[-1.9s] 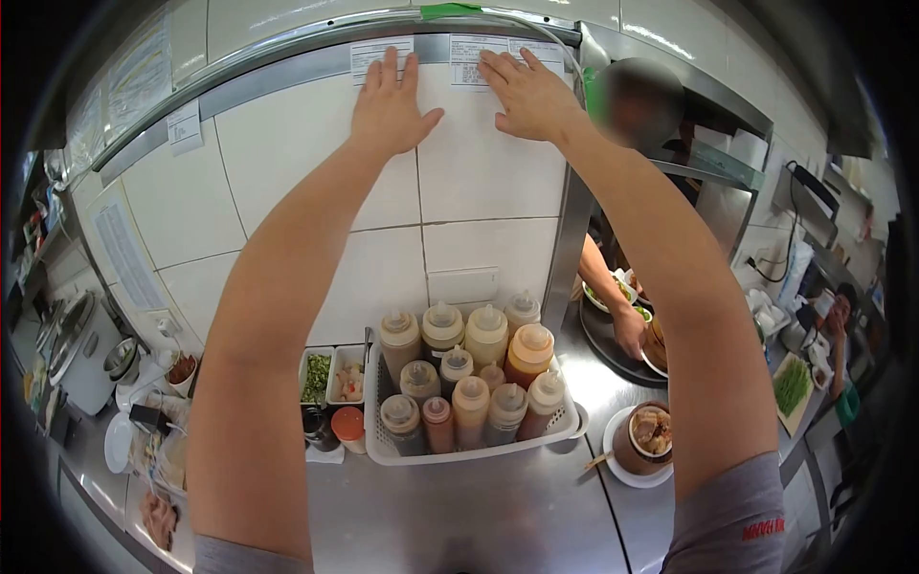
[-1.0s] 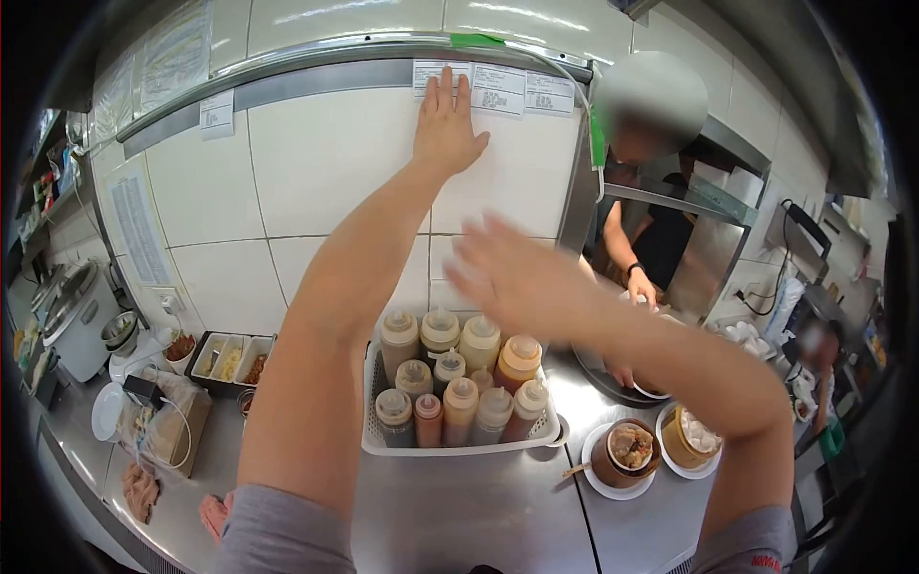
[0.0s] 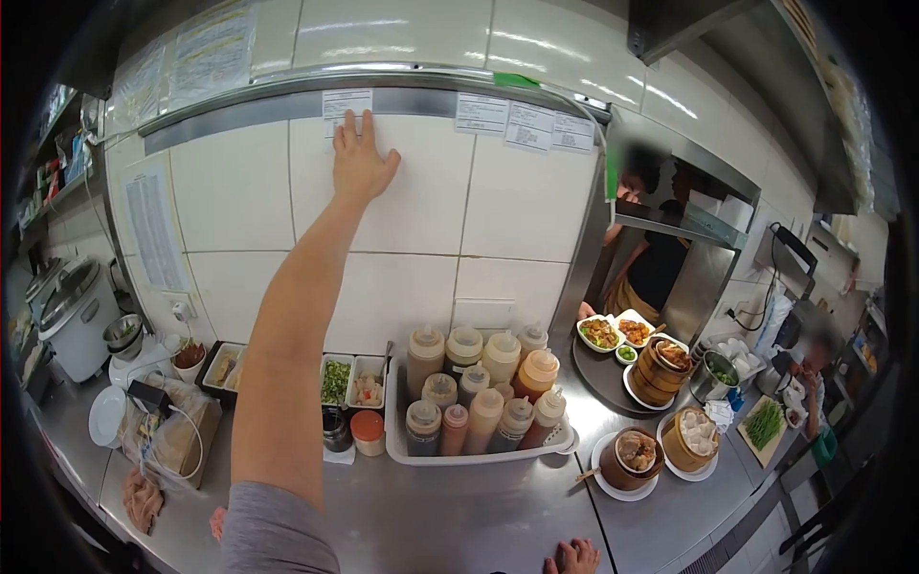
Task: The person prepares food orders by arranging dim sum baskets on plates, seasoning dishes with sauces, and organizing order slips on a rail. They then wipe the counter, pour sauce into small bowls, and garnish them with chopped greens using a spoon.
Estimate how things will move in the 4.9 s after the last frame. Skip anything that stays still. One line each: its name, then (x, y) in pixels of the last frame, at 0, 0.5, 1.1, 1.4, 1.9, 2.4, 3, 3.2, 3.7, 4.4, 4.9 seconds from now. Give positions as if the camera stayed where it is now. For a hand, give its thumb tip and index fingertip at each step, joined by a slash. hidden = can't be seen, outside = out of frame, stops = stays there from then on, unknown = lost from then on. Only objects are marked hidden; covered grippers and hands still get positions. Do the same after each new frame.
white order slip: (481, 113) (481, 113) (480, 173) (570, 423) (615, 555) (747, 478) (757, 432) (766, 412) (744, 425) (752, 419) (761, 401)
white order slip: (346, 110) (420, 110) (426, 116) stops
blue tape dispenser: hidden hidden (736, 398) (736, 398) (736, 398) (736, 398) (751, 393) (754, 442) (744, 463) stops
left hand: (392, 152)/(365, 111) (464, 151)/(441, 110) (472, 191)/(480, 168) (544, 422)/(548, 414) (594, 563)/(589, 548) (732, 490)/(736, 488) (748, 449)/(749, 437) (763, 437)/(761, 421) (744, 436)/(744, 427) (748, 432)/(747, 418) (760, 415)/(752, 420)
right hand: (552, 561)/(566, 545) (554, 560)/(568, 544) (554, 561)/(568, 544) (565, 556)/(572, 542) (613, 552)/(609, 552) (751, 436)/(748, 435) (749, 407)/(757, 398) (754, 451)/(764, 438) (756, 461)/(753, 466) (761, 470)/(758, 472) (775, 402)/(770, 401)

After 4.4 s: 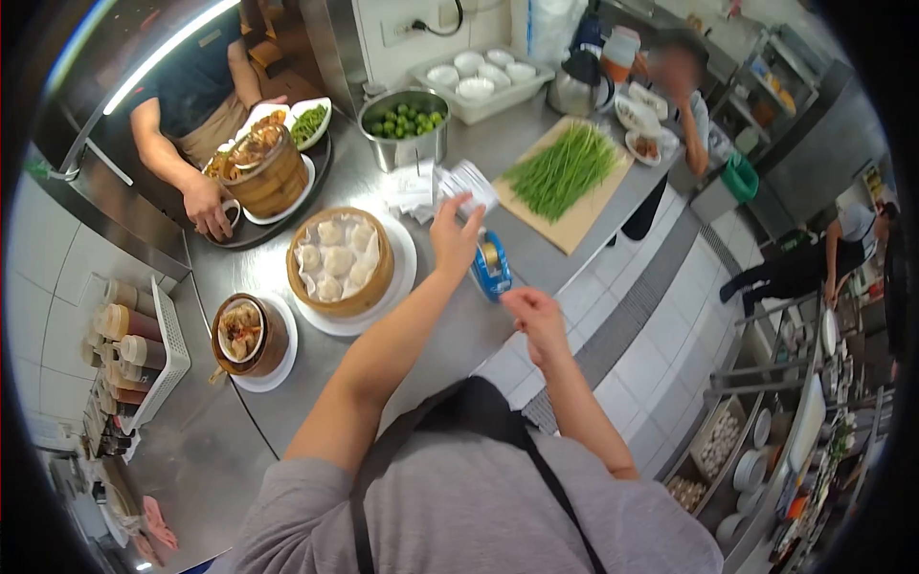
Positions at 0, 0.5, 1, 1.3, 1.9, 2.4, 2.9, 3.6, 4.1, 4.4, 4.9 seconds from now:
white order slip: (468, 188) (232, 260) (113, 366) (45, 289) hidden hidden hidden hidden hidden hidden hidden
bamboo basket of white dumplings on a plate: (342, 261) (342, 261) (342, 261) (342, 261) (342, 261) (342, 261) (342, 261) (282, 198) (87, 132) stops
dark bamboo basket of meat dim sum on a plate: (248, 336) (248, 336) (248, 336) (248, 336) (248, 336) (248, 336) (248, 336) (249, 334) (252, 280) stops
small white sauce bowl: hidden hidden hidden hidden hidden hidden hidden hidden hidden (460, 82) (359, 315)
left hand: (470, 212)/(453, 189) (247, 289)/(231, 308) (161, 440)/(147, 445) (177, 486)/(165, 489) (191, 483)/(182, 478) (176, 480)/(176, 479) (249, 440)/(256, 424) (262, 387)/(243, 380) (264, 332)/(248, 324) (292, 335)/(291, 334) (347, 318)/(343, 300)
right hand: (504, 299)/(502, 300) (270, 242)/(265, 241) (93, 346)/(94, 334) (34, 278)/(36, 260) unknown

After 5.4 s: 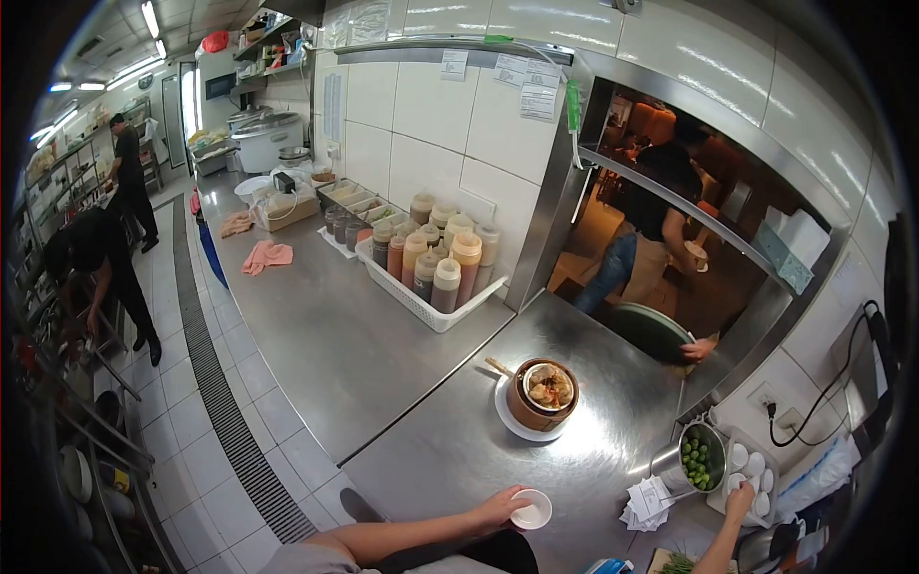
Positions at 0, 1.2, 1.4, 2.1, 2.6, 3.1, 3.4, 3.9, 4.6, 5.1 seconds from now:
small white sauce bowl: (530, 509) (500, 519) (480, 523) (421, 495) (373, 399) (361, 310) stops
small white sauce bowl: (737, 486) (502, 515) (481, 519) (424, 490) (405, 416) (382, 330) stops
large squeeze bottle of orange sauce: (458, 230) (458, 230) (458, 230) (458, 230) (458, 230) (458, 230) (458, 230) (449, 232) (341, 217) (365, 303)
left hand: (533, 501)/(537, 492) (494, 512)/(509, 501) (475, 515)/(490, 506) (417, 485)/(422, 481) (365, 382)/(371, 380) (337, 311)/(343, 298) (324, 304)/(327, 303) stops
right hand: (736, 489)/(740, 485) (569, 511)/(571, 504) (487, 525)/(494, 519) (431, 492)/(436, 487) (413, 419)/(418, 418) (395, 332)/(414, 324) (437, 214)/(458, 207) (436, 227)/(474, 220) (352, 196)/(379, 168) (387, 278)/(415, 270)

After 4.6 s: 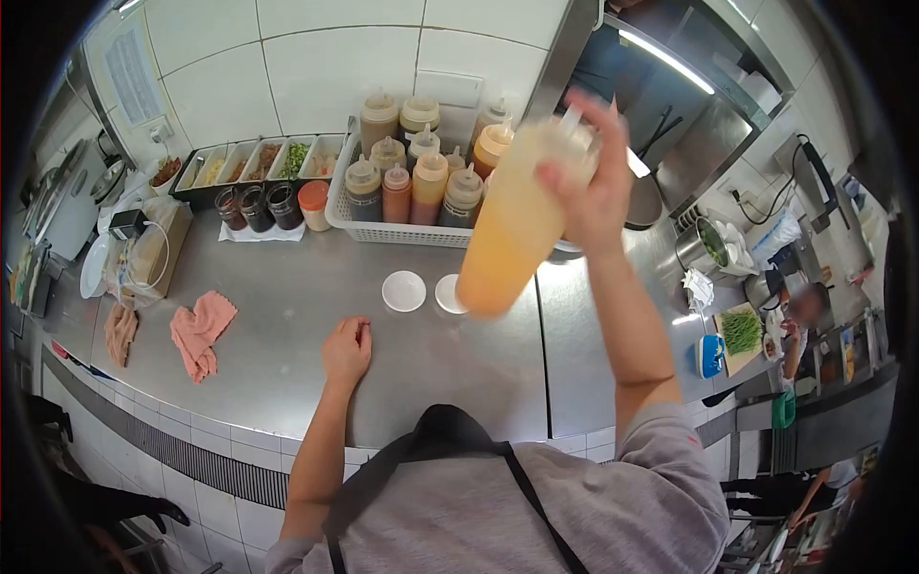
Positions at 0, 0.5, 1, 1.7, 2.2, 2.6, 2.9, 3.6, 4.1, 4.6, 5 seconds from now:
large squeeze bottle of orange sauce: (523, 218) (525, 297) (519, 302) (491, 321) (516, 285) (515, 275) (491, 277) (488, 263) (478, 275) (507, 284) (540, 294)
left hand: (365, 328)/(366, 325) (366, 327)/(367, 324) (365, 326)/(365, 321) (367, 327)/(367, 324) (363, 311)/(359, 305) (390, 283)/(393, 286) (381, 277)/(387, 288) (379, 280)/(385, 289) (382, 275)/(388, 281) (374, 276)/(372, 281) (456, 316)/(440, 275)
right hand: (525, 169)/(568, 102) (541, 249)/(567, 219) (544, 227)/(564, 202) (532, 233)/(539, 219) (537, 250)/(569, 224) (498, 289)/(544, 243) (492, 291)/(458, 254) (480, 268)/(437, 257) (485, 291)/(456, 250) (518, 312)/(506, 256) (538, 310)/(512, 271)

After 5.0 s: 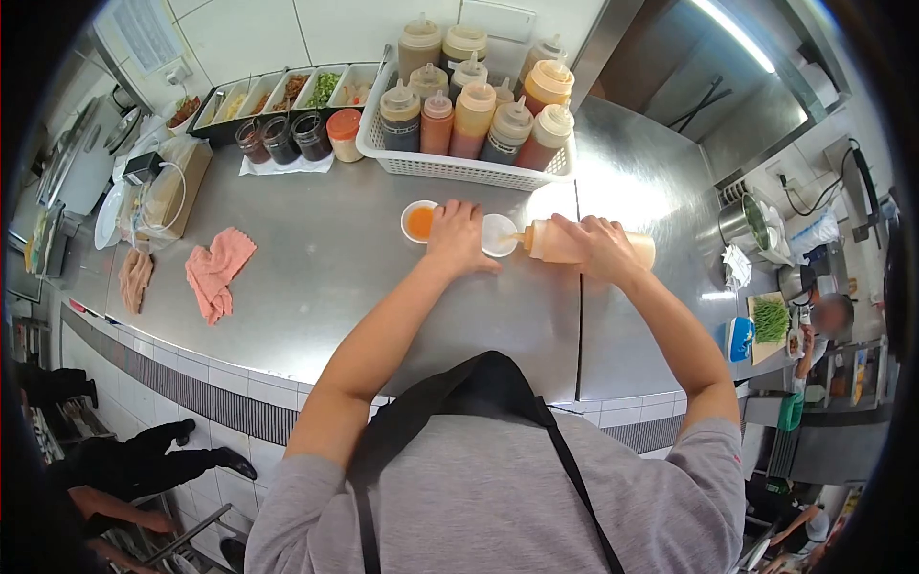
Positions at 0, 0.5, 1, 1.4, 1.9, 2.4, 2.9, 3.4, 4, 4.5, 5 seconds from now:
large squeeze bottle of orange sauce: (586, 245) (586, 230) (581, 229) (584, 218) (570, 242) (589, 252) (598, 248) (593, 252) (594, 259) (607, 243) (592, 235)
left hand: (494, 260)/(479, 213) (493, 260)/(482, 222) (490, 260)/(478, 221) (492, 261)/(480, 223) (489, 263)/(474, 210) (510, 240)/(503, 191) (509, 246)/(506, 205) (603, 270)/(610, 209) (573, 270)/(573, 211) (493, 244)/(483, 193) (486, 263)/(468, 212)
right hand: (582, 262)/(558, 217) (582, 235)/(546, 210) (575, 232)/(541, 209) (570, 227)/(538, 204) (571, 266)/(554, 213) (561, 266)/(622, 230) (583, 244)/(646, 211) (573, 265)/(638, 224) (581, 257)/(643, 217) (617, 223)/(670, 191) (571, 245)/(621, 203)

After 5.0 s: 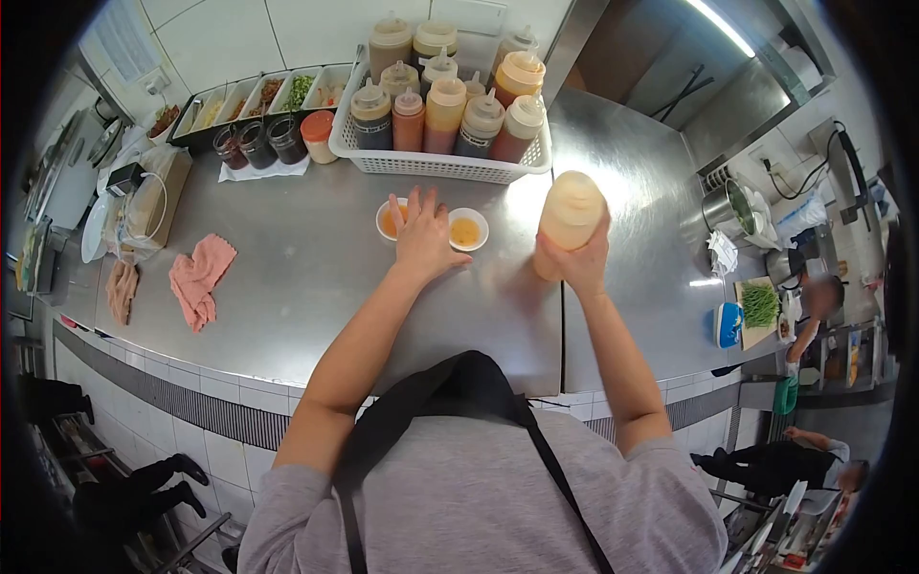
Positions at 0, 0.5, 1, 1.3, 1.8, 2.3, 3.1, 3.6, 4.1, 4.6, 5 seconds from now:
large squeeze bottle of orange sauce: (567, 224) (562, 230) (559, 204) (561, 211) (550, 222) outside (482, 53) (482, 53) hidden hidden hidden
squeeze bottle of dark red sauce: (517, 129) (517, 129) (517, 129) (517, 129) (517, 129) (517, 129) (517, 129) (705, 230) (768, 425) (756, 424) (763, 420)
left hand: (462, 258)/(441, 207) (397, 241)/(381, 212) unknown
right hand: (546, 235)/(595, 191) (552, 241)/(524, 205) (542, 214)/(505, 196) (549, 218)/(511, 201) (541, 239)/(552, 175) outside (530, 127)/(560, 96) (703, 233)/(715, 210) (771, 418)/(779, 420) (757, 417)/(765, 417) (763, 415)/(771, 415)

